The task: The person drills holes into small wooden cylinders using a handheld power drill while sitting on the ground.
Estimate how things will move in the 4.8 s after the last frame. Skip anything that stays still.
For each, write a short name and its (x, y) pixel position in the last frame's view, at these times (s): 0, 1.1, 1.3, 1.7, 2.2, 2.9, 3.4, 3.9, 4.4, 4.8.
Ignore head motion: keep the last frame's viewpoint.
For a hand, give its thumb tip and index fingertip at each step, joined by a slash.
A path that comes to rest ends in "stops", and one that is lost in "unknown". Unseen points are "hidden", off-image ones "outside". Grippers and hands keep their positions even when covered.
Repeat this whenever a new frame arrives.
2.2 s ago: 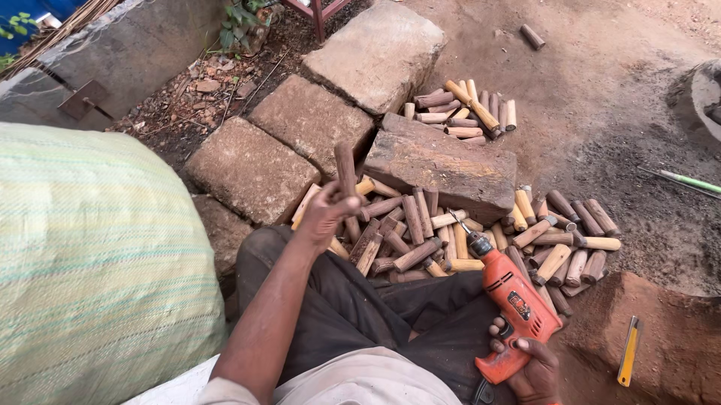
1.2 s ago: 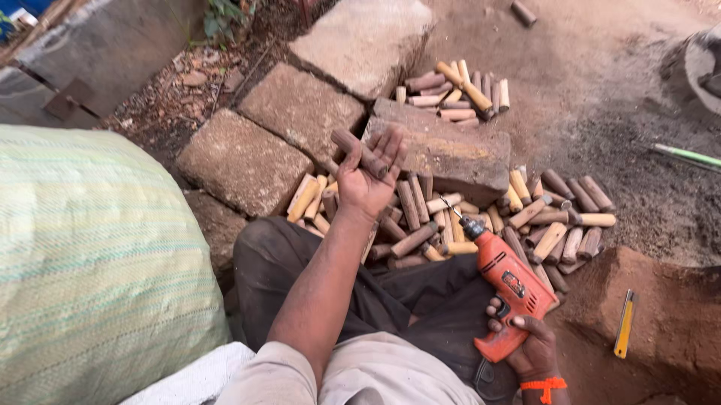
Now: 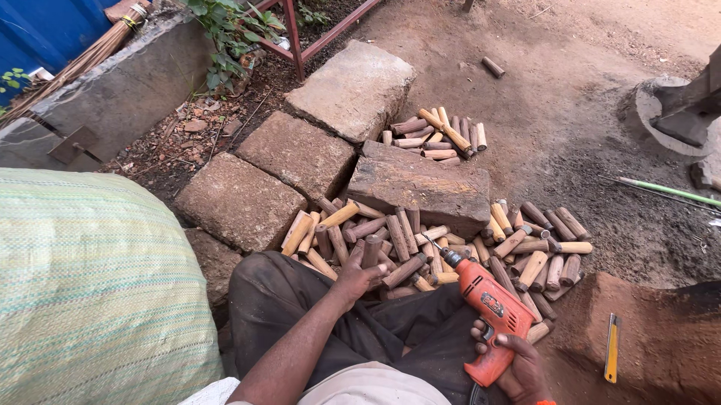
orange power drill: (493, 304) (503, 312) (516, 333) (583, 394) (538, 369) (458, 306) (448, 303) (452, 307) (439, 313) (432, 318)
dark brown wooden cylinder: (371, 256) (363, 262) (399, 284) (450, 351) (368, 266) (330, 213) (334, 217) (330, 218) stops
left hand: (383, 267)/(383, 258) (379, 258)/(381, 249) (423, 292)/(429, 267) (491, 386)/(515, 365) (360, 252)/(382, 242) (307, 203)/(328, 201) (311, 206)/(330, 204) (308, 205)/(327, 205) (303, 214)/(323, 206) (305, 216)/(327, 208)
right hand: (501, 338)/(488, 313) (512, 356)/(496, 325) (526, 382)/(500, 337) (481, 379)/(456, 344) outside/(488, 372) (462, 360)/(461, 320) (456, 356)/(457, 321) (455, 357)/(459, 324) (441, 366)/(457, 307) (435, 373)/(456, 309)

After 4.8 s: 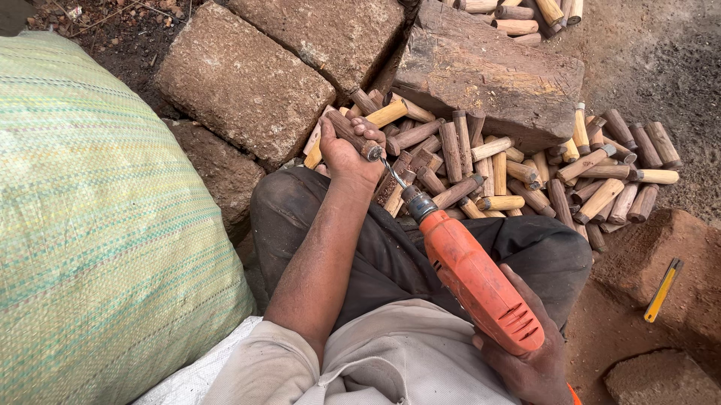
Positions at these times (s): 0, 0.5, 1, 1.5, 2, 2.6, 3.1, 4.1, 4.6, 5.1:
orange power drill: (478, 279) (476, 282) (471, 281) (460, 285) (459, 284) (453, 284) (453, 280) (452, 278) (455, 287) (445, 285)
dark brown wooden cylinder: (353, 134) (354, 135) (354, 137) (357, 141) (359, 141) (364, 138) (371, 137) stops
left hand: (319, 120)/(350, 114) (321, 120)/(350, 115) (325, 122)/(351, 118) (328, 127)/(354, 124) (332, 127)/(357, 125) (337, 116)/(361, 121) (357, 111)/(371, 120) (368, 107)/(375, 117) stops
right hand: (475, 341)/(510, 274) (475, 342)/(507, 273) (473, 333)/(502, 273) (461, 326)/(489, 275) (462, 323)/(488, 272) (460, 328)/(483, 273) (457, 323)/(484, 267) (454, 321)/(482, 261) (463, 314)/(470, 277) (451, 315)/(476, 268)

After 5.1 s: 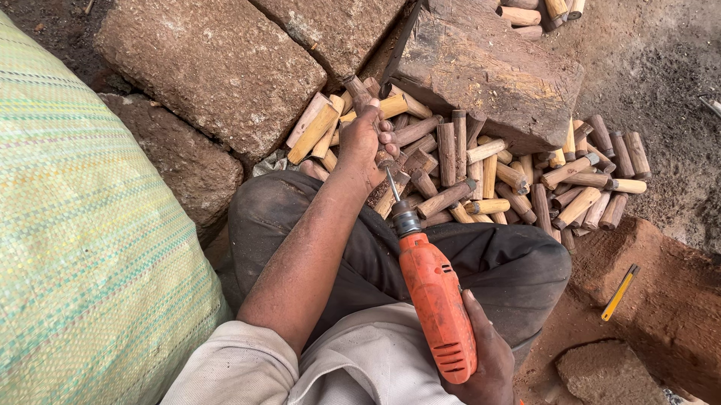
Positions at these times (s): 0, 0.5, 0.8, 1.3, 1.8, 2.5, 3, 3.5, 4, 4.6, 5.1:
orange power drill: (436, 305) (435, 304) (434, 303) (454, 291) (441, 288) (446, 280) (446, 284) (438, 284) (439, 274) (452, 276) (453, 281)
dark brown wooden cylinder: (374, 138) (375, 139) (374, 140) (369, 128) (370, 132) (369, 130) (363, 125) (371, 128) (370, 127) (367, 122) (370, 129)
left hand: (374, 102)/(378, 117) (377, 104)/(380, 118) (378, 105)/(379, 119) (365, 99)/(377, 110) (365, 100)/(373, 111) (369, 108)/(375, 111) (363, 97)/(367, 104) (378, 101)/(379, 117) (377, 105)/(377, 115) (368, 95)/(373, 94) (361, 85)/(371, 102)
right hand: (438, 334)/(471, 293) (436, 335)/(471, 292) (437, 334)/(471, 289) (449, 337)/(486, 285) (436, 333)/(472, 278) (442, 324)/(476, 270) (444, 332)/(475, 277) (436, 321)/(465, 273) (437, 310)/(470, 261) (446, 323)/(476, 271) (445, 322)/(466, 279)

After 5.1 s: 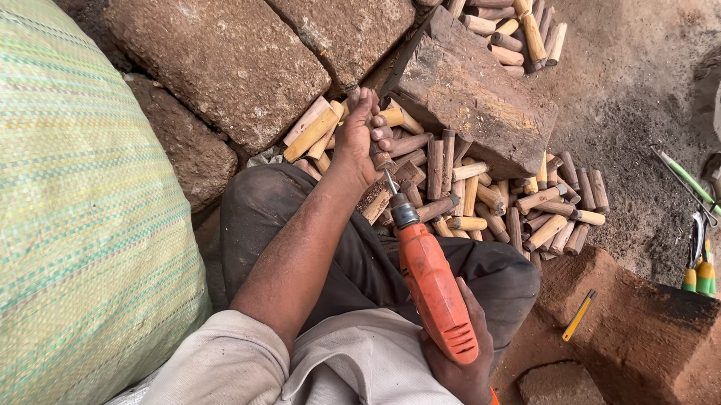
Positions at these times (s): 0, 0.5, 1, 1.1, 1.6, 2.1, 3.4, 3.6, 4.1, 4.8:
orange power drill: (436, 290) (433, 294) (427, 283) (424, 275) (424, 253) (428, 278) (434, 269) (433, 264) (438, 277) (438, 270)
dark brown wooden cylinder: (371, 135) (370, 132) (367, 129) (366, 125) (353, 129) (369, 124) (372, 125) (370, 127) (371, 129) (377, 130)
left hand: (368, 91)/(374, 109) (382, 108)/(377, 114) (379, 110)/(375, 114) (376, 109)/(372, 113) (353, 91)/(361, 101) (373, 90)/(372, 98) (385, 104)/(376, 107) (383, 105)/(378, 113) (382, 103)/(379, 113) (390, 105)/(388, 120)
right hand: (425, 331)/(450, 290) (470, 303)/(454, 287) (441, 302)/(438, 276) (418, 308)/(453, 267) (421, 307)/(449, 249) (423, 320)/(455, 268) (425, 303)/(462, 254) (423, 303)/(463, 252) (430, 323)/(462, 273) (431, 316)/(465, 262)

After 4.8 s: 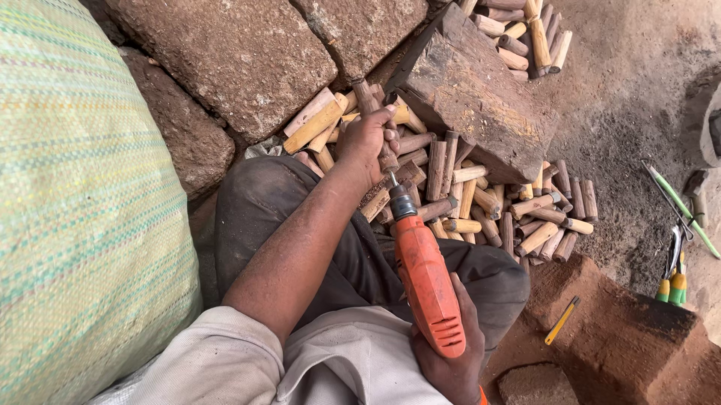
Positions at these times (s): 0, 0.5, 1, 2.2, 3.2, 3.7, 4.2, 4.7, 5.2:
orange power drill: (428, 283) (435, 278) (433, 274) (438, 297) (447, 276) (442, 265) (440, 266) (453, 291) (437, 272)
dark brown wooden cylinder: (377, 133) (382, 130) (379, 129) (380, 135) (391, 130) (388, 127) (384, 129) (383, 130) (393, 134)
left hand: (393, 109)/(390, 123) (394, 110)/(391, 118) (391, 110)/(383, 114) (378, 107)/(381, 109) (402, 107)/(394, 108) (398, 104)/(387, 107) (396, 109)/(394, 119) (384, 97)/(387, 104) (409, 114)/(406, 123)
right hand: (417, 330)/(456, 278) (420, 316)/(462, 271) (418, 313)/(461, 264) (425, 341)/(465, 294) (432, 311)/(471, 268) (423, 306)/(464, 257) (427, 317)/(456, 271) (436, 338)/(470, 293) (426, 318)/(462, 265)

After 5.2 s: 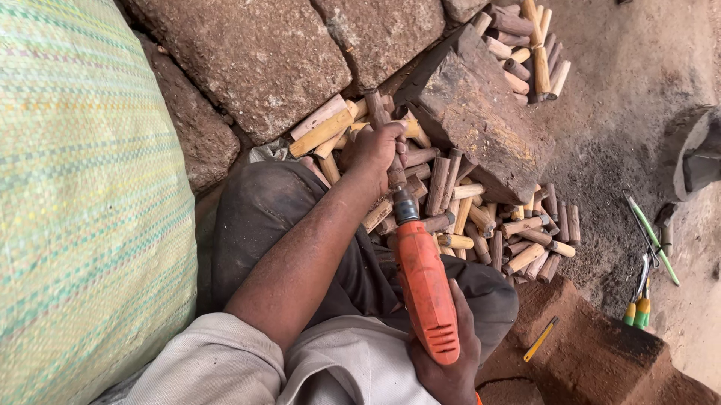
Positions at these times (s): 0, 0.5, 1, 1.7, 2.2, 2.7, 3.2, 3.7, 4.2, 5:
orange power drill: (426, 289) (433, 291) (437, 288) (426, 291) (425, 328) (409, 293) (429, 263) (445, 308) (479, 343) (475, 343)
dark brown wooden cylinder: (388, 146) (386, 143) (384, 143) (374, 170) (366, 156) (371, 141) (366, 128) (362, 138) (402, 175) (413, 196)
left hand: (405, 127)/(401, 136) (400, 121)/(390, 123) (398, 122)/(387, 123) (384, 147)/(381, 150) (378, 120)/(384, 129) (388, 113)/(386, 116) (375, 103)/(374, 102) (369, 104)/(363, 112) (408, 198)/(425, 184) (400, 214)/(417, 197)
right hand: (413, 336)/(452, 284) (424, 323)/(459, 285) (420, 317)/(449, 290) (416, 345)/(423, 308) (411, 385)/(442, 327) (386, 340)/(423, 292) (407, 315)/(411, 287) (426, 370)/(431, 329) (465, 383)/(469, 340) (464, 381)/(467, 337)

